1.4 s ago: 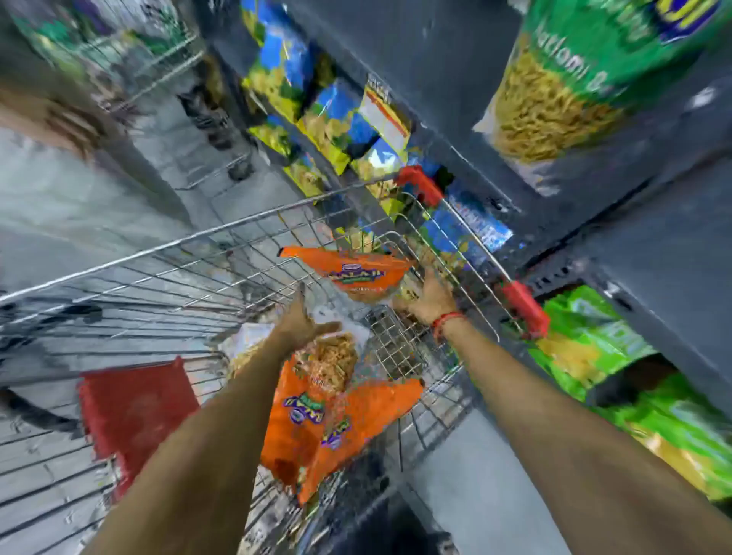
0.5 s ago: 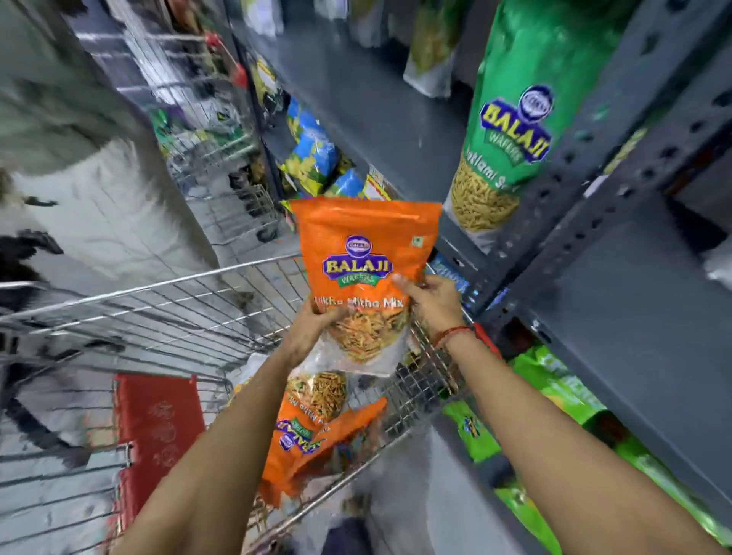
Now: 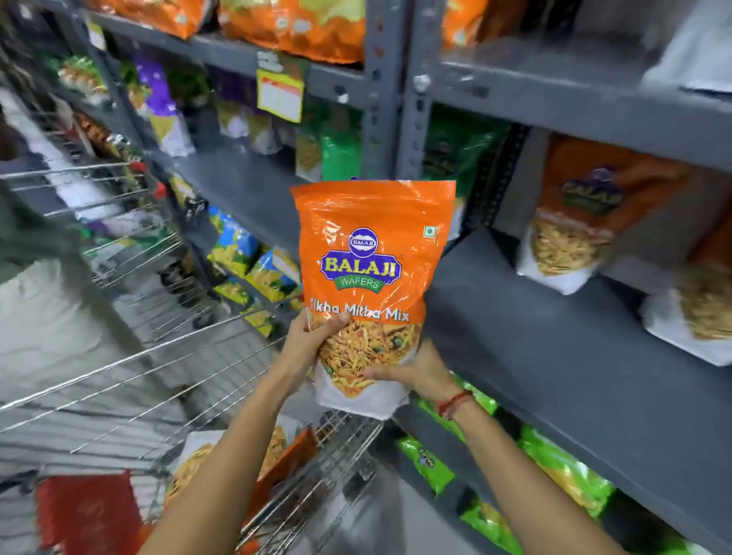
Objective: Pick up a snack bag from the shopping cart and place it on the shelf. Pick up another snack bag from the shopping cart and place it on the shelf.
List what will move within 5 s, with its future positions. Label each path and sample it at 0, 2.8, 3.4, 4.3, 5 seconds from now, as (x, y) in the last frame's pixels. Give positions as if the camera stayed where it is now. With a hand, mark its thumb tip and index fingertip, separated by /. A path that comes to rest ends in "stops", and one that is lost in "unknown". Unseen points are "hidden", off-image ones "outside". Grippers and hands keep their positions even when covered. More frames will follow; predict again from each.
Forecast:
orange Balaji Tikha Mitha Mix bag: (366, 292) (636, 259) stops
orange Balaji Tikha Mitha Mix bag: (286, 467) (262, 372) (438, 325) outside outside
left hand: (352, 318)/(345, 301) (252, 383)/(246, 372) (384, 250)/(391, 259) outside (603, 358)/(600, 338)
right hand: (364, 378)/(373, 333) (294, 347)/(305, 315) (436, 394)/(456, 364) outside (674, 417)/(681, 413)

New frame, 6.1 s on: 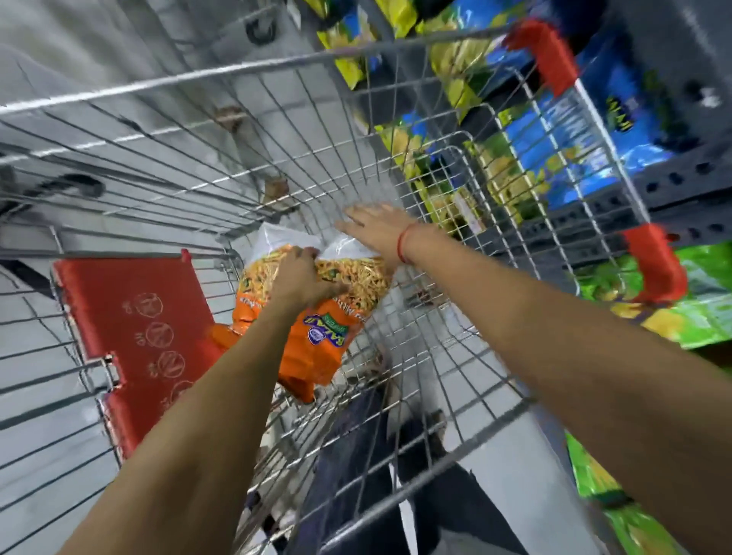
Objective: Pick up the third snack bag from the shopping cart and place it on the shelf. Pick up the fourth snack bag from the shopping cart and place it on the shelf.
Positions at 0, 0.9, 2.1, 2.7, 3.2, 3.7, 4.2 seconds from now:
orange Balaji Tikha Mitha Mix bag: (332, 315) (418, 283) hidden hidden hidden hidden hidden
orange Balaji Tikha Mitha Mix bag: (257, 292) (257, 292) (257, 292) (257, 292) (257, 292) (274, 318) (283, 319)
left hand: (353, 285)/(317, 253) (271, 211)/(193, 220) unknown
right hand: (384, 264)/(339, 219) (461, 276)/(473, 216) outside outside (614, 347)/(664, 307) (336, 273)/(341, 242) (334, 284)/(331, 234)

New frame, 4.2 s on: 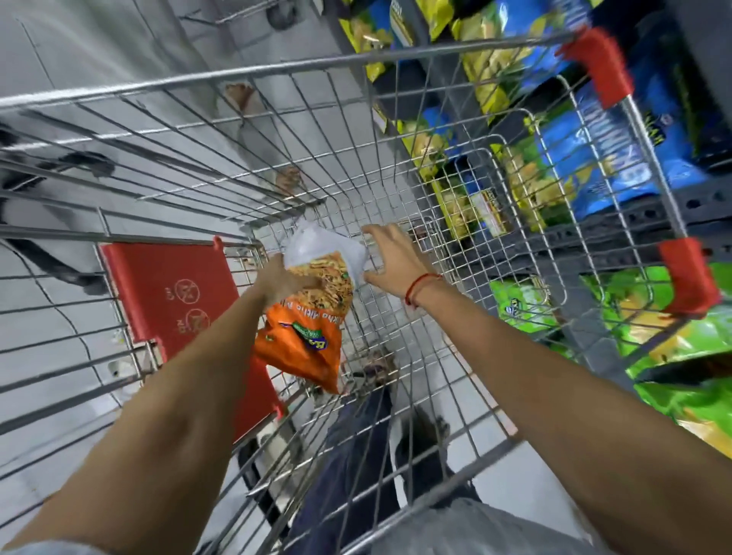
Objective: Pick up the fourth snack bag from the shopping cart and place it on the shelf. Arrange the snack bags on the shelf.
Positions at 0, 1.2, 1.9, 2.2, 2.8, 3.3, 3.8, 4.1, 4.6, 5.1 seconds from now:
orange Balaji Tikha Mitha Mix bag: (309, 309) outside hidden hidden outside outside stops
left hand: (317, 280)/(289, 261) (716, 297)/(653, 244) outside unknown
right hand: (365, 277)/(364, 228) (715, 386)/outside outside outside outside outside outside outside outside outside

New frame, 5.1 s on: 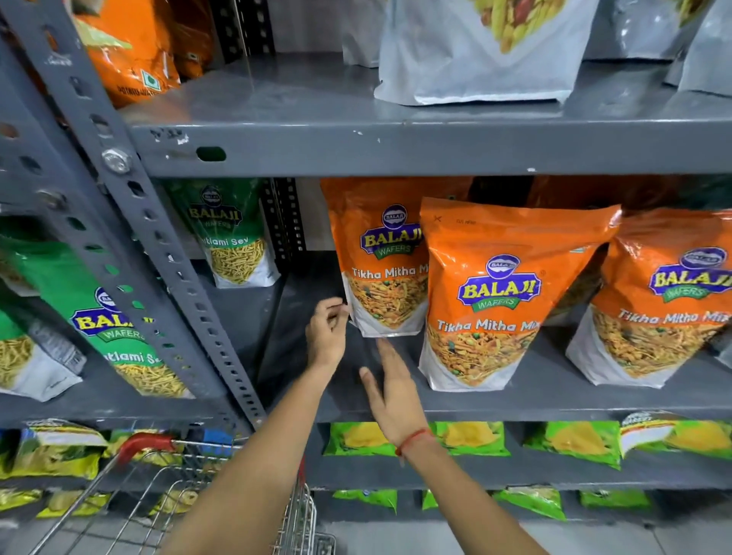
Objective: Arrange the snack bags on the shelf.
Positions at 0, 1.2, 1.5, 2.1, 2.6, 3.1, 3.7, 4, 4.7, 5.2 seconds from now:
orange Balaji Tikha Mitha Mix bag: (383, 254) (398, 206) (398, 206) (398, 206) (398, 206) (398, 206) (398, 206) (398, 206) (398, 206) hidden
orange Balaji Tikha Mitha Mix bag: (595, 195) (595, 195) (595, 195) (563, 255) (545, 256) (479, 293) stops
orange Balaji Tikha Mitha Mix bag: (494, 298) (391, 303) stops
orange Balaji Tikha Mitha Mix bag: (669, 298) (669, 298) (669, 298) (669, 298) (669, 298) (669, 298) (607, 300) (566, 301) (561, 297) (547, 299)
left hand: (344, 312)/(342, 306) (368, 388)/(342, 375) (500, 377)/(496, 366) (498, 295)/(493, 299) (465, 306)/(461, 310) (546, 344)/(534, 332) (577, 342)/(564, 336) (536, 331)/(536, 324) (547, 238)/(514, 228) outside/(723, 327)
right hand: (364, 366)/(376, 337) (424, 383)/(455, 348) (501, 361)/(526, 340) (515, 345)/(543, 317) (498, 355)/(512, 324) (628, 378)/(629, 360) (632, 371)/(637, 337) (582, 380)/(602, 337) (589, 373)/(605, 325) outside

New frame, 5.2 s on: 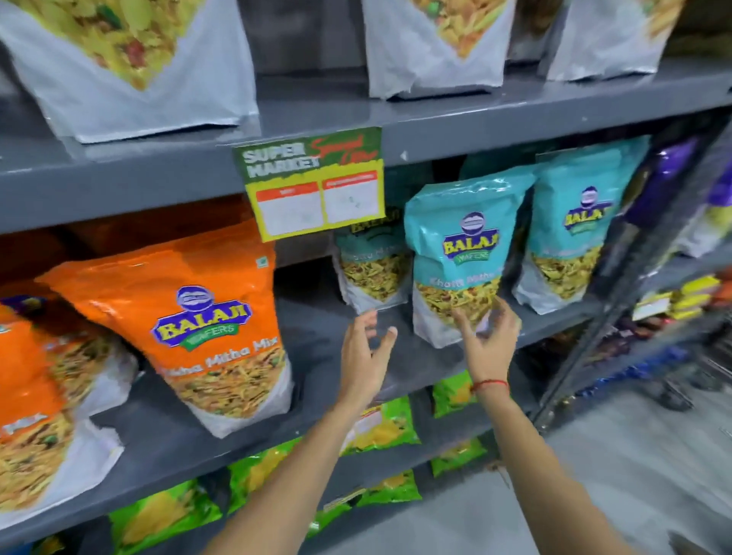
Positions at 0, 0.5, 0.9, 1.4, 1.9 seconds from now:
teal Balaji Khatta Mitha Mix bag: (463, 257) (436, 266) (407, 274) stops
left hand: (392, 329)/(378, 314) (413, 325)/(399, 316) (381, 328)/(364, 323) (520, 292)/(512, 279) (548, 290)/(513, 262)
right hand: (454, 310)/(487, 296) (444, 309)/(465, 293) (426, 318)/(452, 303) (588, 269)/(612, 272) (576, 269)/(585, 268)

